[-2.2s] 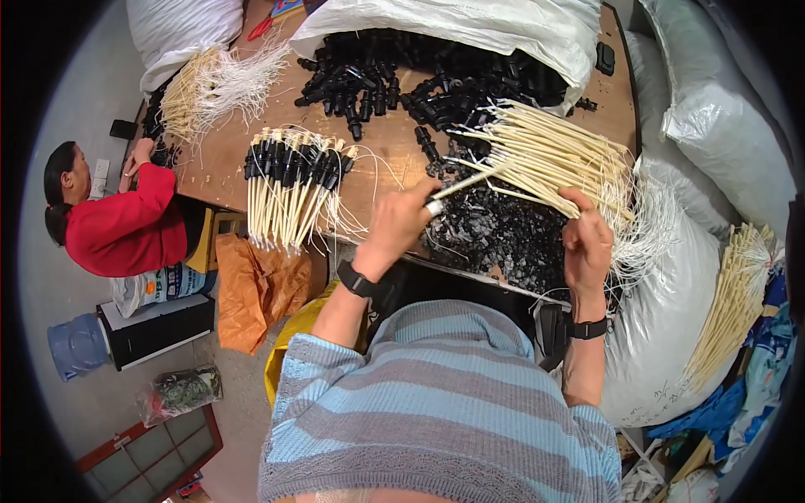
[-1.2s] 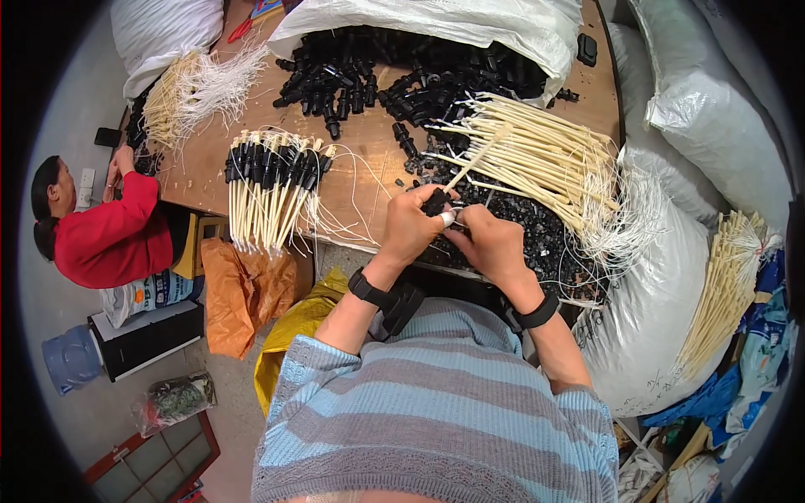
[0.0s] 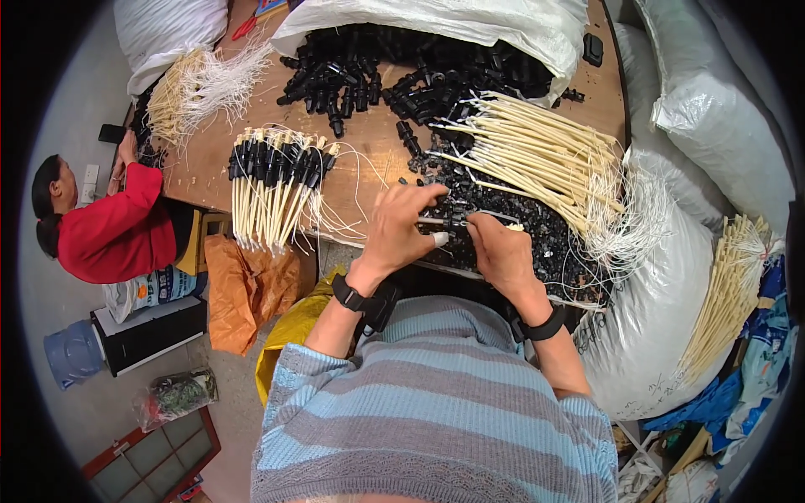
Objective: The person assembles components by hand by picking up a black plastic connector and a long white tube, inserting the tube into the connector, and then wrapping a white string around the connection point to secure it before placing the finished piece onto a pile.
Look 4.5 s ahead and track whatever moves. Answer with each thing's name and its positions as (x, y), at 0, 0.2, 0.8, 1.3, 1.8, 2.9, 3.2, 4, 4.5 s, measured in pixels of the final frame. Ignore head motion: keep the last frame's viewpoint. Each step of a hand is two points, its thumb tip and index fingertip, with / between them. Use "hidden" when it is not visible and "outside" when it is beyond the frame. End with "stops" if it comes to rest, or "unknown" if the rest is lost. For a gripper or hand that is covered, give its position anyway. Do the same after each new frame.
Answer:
cream tube with white string: (430, 221) (433, 227) (433, 226) (428, 237) (402, 227) (444, 220) (439, 217) (446, 220) (389, 223)
black plastic connector: (458, 223) (441, 223) (458, 224) (462, 232) hidden (446, 219) (445, 219) (453, 221) (459, 224)
left hand: (438, 229)/(446, 194) (447, 224)/(454, 207) (443, 226)/(447, 218) (400, 185)/(411, 171) (467, 227)/(487, 220) (448, 218)/(453, 212) (451, 222)/(456, 217) (456, 214)/(459, 210) (455, 232)/(468, 211)
right hand: (467, 228)/(468, 222) (462, 227)/(464, 224) (464, 229)/(464, 220) (473, 223)/(474, 223) (473, 217)/(470, 218) (469, 231)/(471, 226) (471, 241)/(471, 234) (480, 222)/(502, 227) (484, 238)/(483, 222)

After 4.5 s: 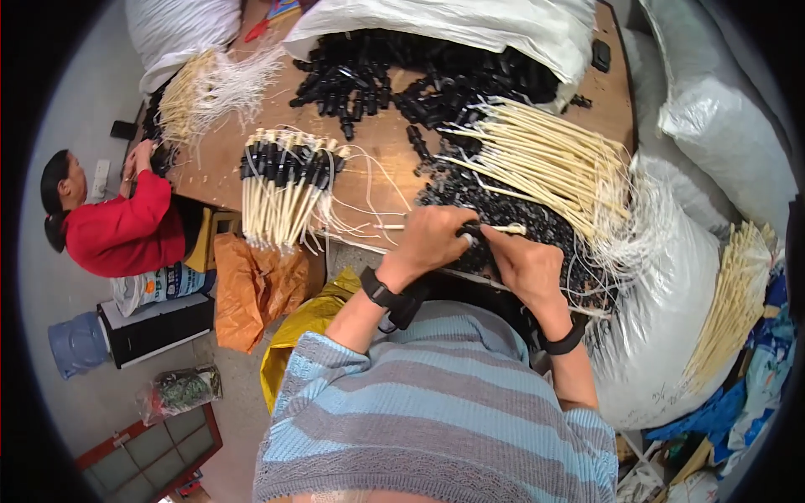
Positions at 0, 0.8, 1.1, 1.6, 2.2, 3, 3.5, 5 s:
cream tube with white string: hidden hidden (499, 192) (474, 199) (469, 198) (463, 196) (470, 209) (440, 245)
black plastic connector: (418, 142) (418, 142) (424, 137) (410, 175) (476, 202) (463, 214) (456, 221) (474, 239)
left hand: (465, 237)/(478, 217) (382, 164)/(383, 140) (418, 148)/(417, 138) (412, 182)/(426, 163) (469, 235)/(489, 218) (405, 218)/(401, 215) (452, 233)/(461, 216) (412, 176)/(421, 161)
right hand: (493, 243)/(493, 228) (495, 216)/(501, 206) (551, 203)/(554, 206) (510, 230)/(514, 225) (488, 208)/(478, 181) (513, 200)/(500, 202) (484, 240)/(486, 234) (486, 229)/(485, 230)

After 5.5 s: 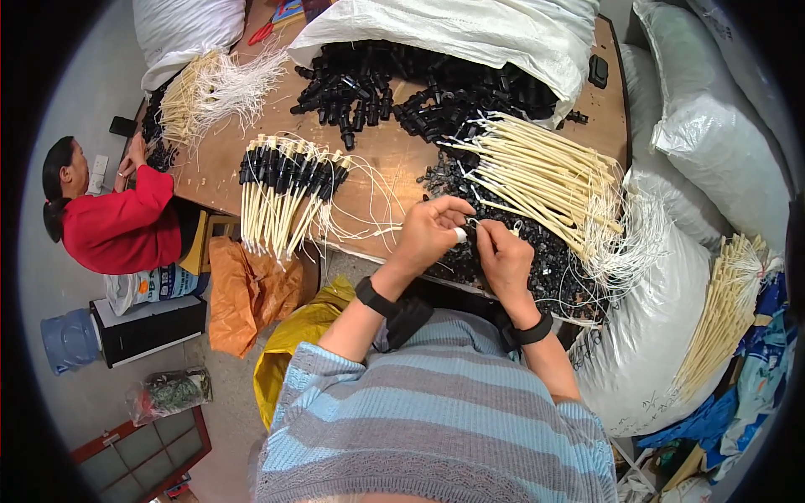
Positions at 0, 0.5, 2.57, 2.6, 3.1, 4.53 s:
black plastic connector: (468, 230) (452, 230) hidden hidden hidden hidden
cream tube with white string: hidden hidden (503, 208) (502, 207) (473, 200) (448, 222)
black plastic connector: hidden hidden (399, 161) (403, 162) (384, 187) (369, 215)
left hand: (460, 230)/(468, 211) (455, 226)/(458, 219) (389, 160)/(399, 147) (391, 164)/(400, 151) (390, 193)/(386, 179) (365, 220)/(363, 210)
right hand: (481, 226)/(482, 226) (482, 235)/(489, 228) (535, 209)/(539, 205) (529, 212)/(533, 208) (504, 230)/(508, 225) (479, 249)/(483, 245)

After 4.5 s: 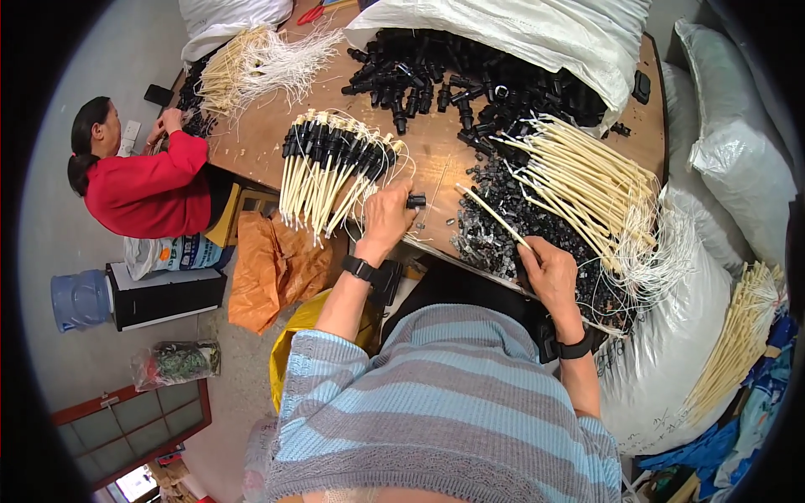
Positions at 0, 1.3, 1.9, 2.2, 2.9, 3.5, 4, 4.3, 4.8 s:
cream tube with white string: (494, 216) (498, 217) (493, 230) (506, 226) (465, 205) (486, 226) (419, 239) stops
black plastic connector: (414, 201) (411, 201) (471, 210) (462, 204) (457, 210) (482, 230) (491, 245) (490, 254) (477, 242)
left hand: (410, 206)/(409, 196) (412, 210)/(417, 190) (455, 213)/(475, 194) (452, 212)/(472, 197) (467, 224)/(466, 214) (488, 244)/(493, 231) (472, 244)/(495, 228) (468, 253)/(497, 228) (485, 245)/(492, 237)
right hand: (522, 247)/(525, 243) (524, 249)/(524, 245) (525, 253)/(525, 243) (534, 251)/(535, 242) (532, 254)/(532, 245) (507, 260)/(506, 251) (510, 244)/(511, 241) (501, 257)/(499, 243) (501, 250)/(503, 241)

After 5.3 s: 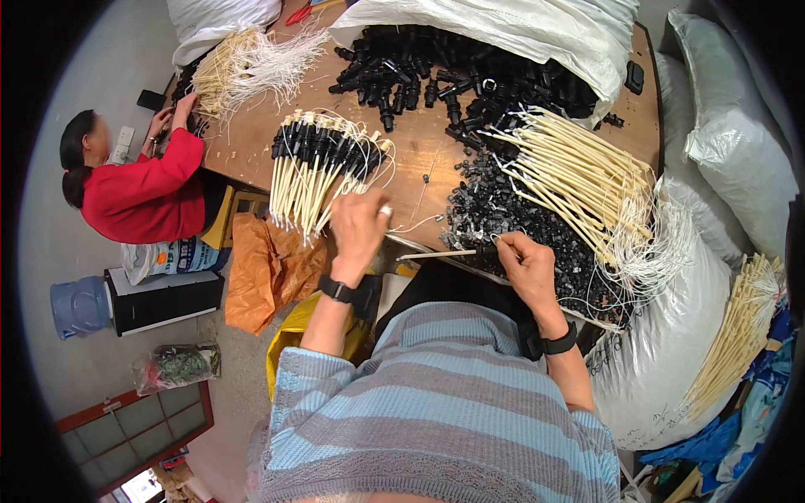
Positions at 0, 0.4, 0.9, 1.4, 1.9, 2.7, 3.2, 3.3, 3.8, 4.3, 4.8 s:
cream tube with white string: (447, 254) (461, 253) (443, 222) (441, 213) (428, 220) (420, 234) (432, 196) (362, 178) (354, 190) hidden hidden
black plastic connector: (487, 253) (495, 254) (492, 241) (488, 228) (480, 226) (491, 236) (441, 195) (379, 165) (373, 161) hidden hidden
left hand: (383, 205)/(386, 198) (420, 184)/(425, 172) (510, 237)/(527, 230) (493, 231)/(504, 222) (488, 224)/(488, 221) (483, 241)/(493, 224) (428, 198)/(433, 187) (378, 168)/(376, 159) (412, 226)/(411, 220) (428, 201)/(434, 189) (455, 178)/(459, 166)
right hand: (500, 244)/(499, 244) (508, 244)/(507, 246) (516, 235)/(508, 230) (514, 227)/(514, 227) (501, 241)/(503, 234) (511, 249)/(506, 236) (516, 216)/(522, 208) (516, 223)/(519, 219) (455, 252)/(459, 246) (520, 226)/(524, 220) (562, 219)/(565, 214)

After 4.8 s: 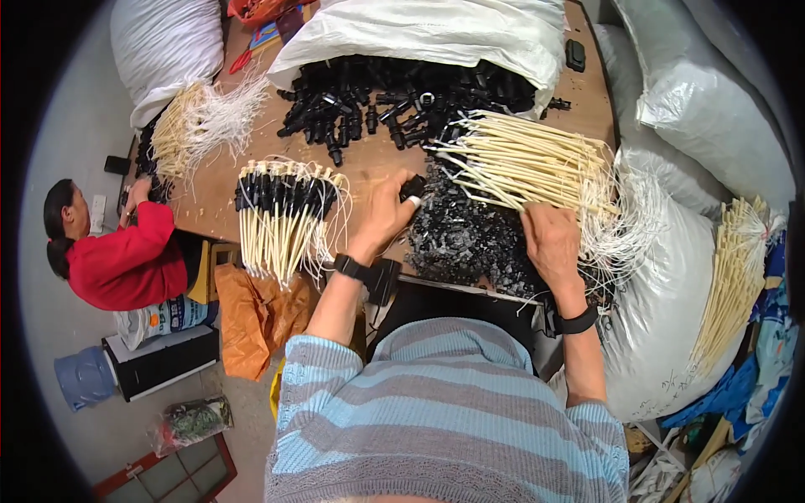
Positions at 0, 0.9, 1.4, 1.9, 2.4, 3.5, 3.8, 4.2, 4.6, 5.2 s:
cream tube with white string: (501, 204) (459, 249) (434, 234) (377, 263) (373, 269) (408, 284) (406, 285) (412, 279) (390, 250) (388, 235)
black plastic connector: (413, 189) (460, 247) (431, 237) (443, 253) hidden (446, 274) (446, 275) (446, 273) (445, 263) (443, 246)
left hand: (411, 197)/(413, 184) (451, 253)/(467, 234) (428, 248)/(434, 231) (427, 259)/(443, 237) (438, 260)/(440, 256) (379, 246)/(375, 237) (325, 245)/(323, 242) (398, 239)/(405, 223) (457, 251)/(468, 242) (446, 244)/(450, 236)
right hand: (524, 216)/(525, 211) (484, 237)/(483, 233) (456, 255)/(457, 250) (458, 252)/(459, 251) (451, 260)/(453, 255) (459, 262)/(458, 263) (456, 263)/(456, 265) (457, 260)/(457, 262) (465, 242)/(462, 241) (461, 249)/(461, 244)

